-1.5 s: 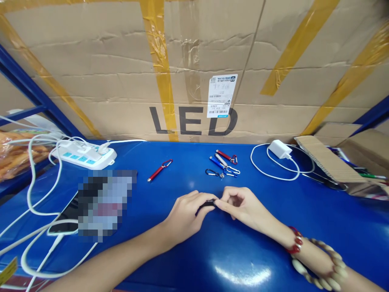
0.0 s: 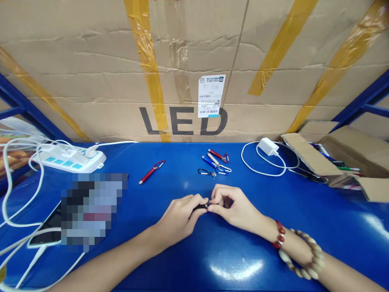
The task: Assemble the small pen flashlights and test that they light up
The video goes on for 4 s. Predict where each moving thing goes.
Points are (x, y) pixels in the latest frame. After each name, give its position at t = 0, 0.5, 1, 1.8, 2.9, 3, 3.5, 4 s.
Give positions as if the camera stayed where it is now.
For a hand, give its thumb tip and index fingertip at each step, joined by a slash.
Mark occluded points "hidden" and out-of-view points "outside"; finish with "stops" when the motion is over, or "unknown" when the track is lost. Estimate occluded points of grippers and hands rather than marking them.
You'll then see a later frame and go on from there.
left hand: (204, 207)/(206, 211) (203, 206)/(208, 205) (203, 206)/(208, 205) (205, 206)/(208, 205) (203, 206)/(204, 199) (204, 209)/(204, 203) (204, 210)/(205, 207) (201, 202)/(207, 199)
right hand: (206, 206)/(218, 209) (203, 204)/(218, 206) (202, 206)/(216, 207) (202, 208)/(216, 206) (202, 207)/(208, 211) (203, 205)/(209, 212) (203, 211)/(220, 218) (203, 204)/(211, 205)

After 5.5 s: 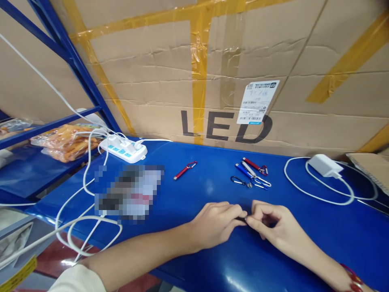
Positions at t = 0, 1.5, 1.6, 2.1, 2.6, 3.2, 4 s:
black pen flashlight body: (240, 219) (244, 219) (244, 218) (246, 218) (231, 203) (230, 204) (235, 209)
small flashlight end cap: (249, 185) (249, 185) (249, 185) (249, 185) (249, 185) (249, 193) (248, 207)
left hand: (242, 220)/(244, 220) (243, 220)/(249, 227) (243, 219)/(248, 229) (241, 217)/(251, 220) (237, 203)/(242, 203) (240, 207)/(243, 205) (242, 209)/(249, 210)
right hand: (240, 215)/(263, 232) (254, 218)/(261, 224) (254, 218)/(258, 225) (246, 208)/(260, 236) (257, 195)/(273, 216) (250, 186)/(246, 188) (250, 202)/(247, 192)

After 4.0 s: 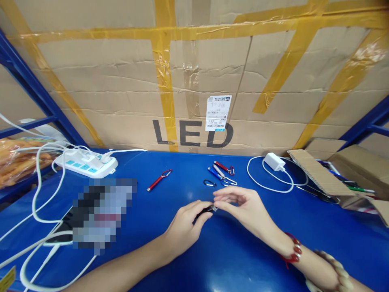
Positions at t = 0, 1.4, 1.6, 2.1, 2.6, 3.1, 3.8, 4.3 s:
black pen flashlight body: (204, 212) (207, 213) (208, 212) (209, 213) (208, 215) (210, 220) (209, 218) (209, 215)
small flashlight end cap: (215, 208) (213, 212) (213, 211) (214, 213) (214, 214) (216, 221) (215, 219) (214, 216)
left hand: (209, 211)/(216, 211) (208, 214)/(217, 213) (208, 213)/(218, 214) (209, 215)/(217, 214) (208, 216)/(216, 217) (210, 223)/(216, 222) (210, 219)/(211, 222) (211, 218)/(219, 210)
right hand: (213, 203)/(212, 194) (212, 209)/(206, 203) (213, 210)/(208, 203) (214, 210)/(224, 221) (218, 216)/(214, 222) (219, 219)/(218, 227) (214, 216)/(227, 228) (212, 212)/(227, 226)

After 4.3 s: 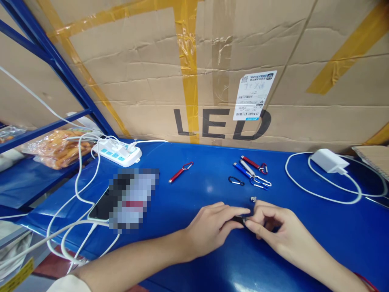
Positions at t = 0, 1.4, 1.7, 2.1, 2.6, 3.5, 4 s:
black pen flashlight body: (238, 219) (232, 213) (229, 212) (225, 204) (222, 200) (214, 197) (214, 201)
black carabiner clip: (235, 181) (235, 181) (235, 181) (235, 181) (235, 181) (232, 200) (230, 204)
small flashlight end cap: (244, 221) (242, 213) (240, 211) (236, 202) (233, 197) (216, 187) (218, 193)
left hand: (241, 223)/(250, 215) (239, 217)/(247, 214) (238, 214)/(245, 211) (232, 207)/(236, 200) (229, 202)/(233, 193) (224, 192)/(218, 200) (223, 196)/(217, 204)
right hand: (243, 216)/(262, 235) (245, 213)/(249, 222) (246, 210)/(245, 208) (250, 205)/(247, 198) (253, 193)/(246, 187) (235, 205)/(226, 197) (233, 207)/(226, 201)

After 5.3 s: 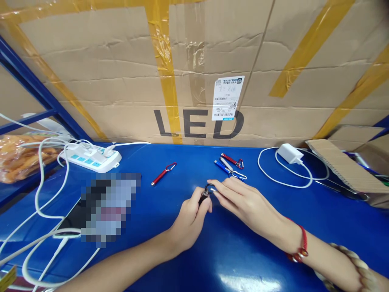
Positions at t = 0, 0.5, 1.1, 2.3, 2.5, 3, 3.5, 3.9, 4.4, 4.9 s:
black pen flashlight body: (202, 198) (198, 196) (204, 196) (210, 205) (207, 204) (207, 209) (211, 208) (212, 209) (208, 206) (210, 205)
small flashlight end cap: (207, 191) (216, 181) stops
silver button battery: (228, 196) (228, 196) (228, 196) (223, 197) (226, 193) (226, 198) (223, 203) (220, 206) hidden hidden
left hand: (208, 196)/(210, 208) (204, 195)/(209, 195) (209, 196)/(213, 197) (212, 207)/(217, 207) (211, 207)/(211, 200) (213, 211)/(216, 205) (217, 210)/(217, 198) (219, 211)/(221, 200) (212, 207)/(217, 203) (213, 207)/(217, 200)
right hand: (218, 196)/(207, 184) (232, 196)/(228, 196) (232, 200)/(227, 195) (228, 196)/(225, 198) (231, 192)/(229, 194) (232, 198)/(230, 200) (227, 205)/(225, 208) (223, 208)/(223, 211) (237, 195)/(232, 191) (231, 200)/(232, 199)

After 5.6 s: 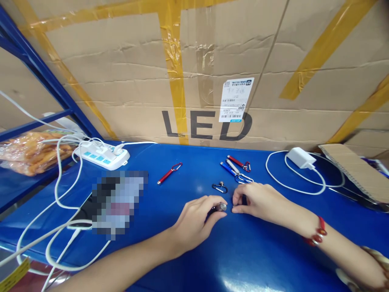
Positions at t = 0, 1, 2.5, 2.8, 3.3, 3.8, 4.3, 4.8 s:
black pen flashlight body: (218, 208) (215, 206) (214, 208) (212, 209) (207, 202) (204, 199) (199, 198) (201, 205)
black carabiner clip: (219, 188) (219, 188) (219, 188) (219, 188) (218, 189) (221, 188) (214, 190) (217, 198)
small flashlight end cap: (222, 183) (222, 183) (222, 183) (222, 183) (221, 186) (219, 190) (218, 194) (223, 194)
silver button battery: (233, 207) (234, 199) (224, 205) hidden hidden hidden hidden hidden
left hand: (223, 211)/(226, 208) (222, 210)/(225, 204) (224, 211)/(227, 205) (222, 208)/(225, 206) (213, 202)/(216, 200) (208, 198)/(210, 203) (211, 197)/(208, 187) (211, 199)/(207, 204)
right hand: (234, 208)/(236, 206) (237, 201)/(231, 198) (227, 208)/(219, 201) (230, 211)/(216, 208) (227, 194)/(218, 188) (228, 191)/(220, 190) (218, 193)/(218, 193) (218, 203)/(223, 195)

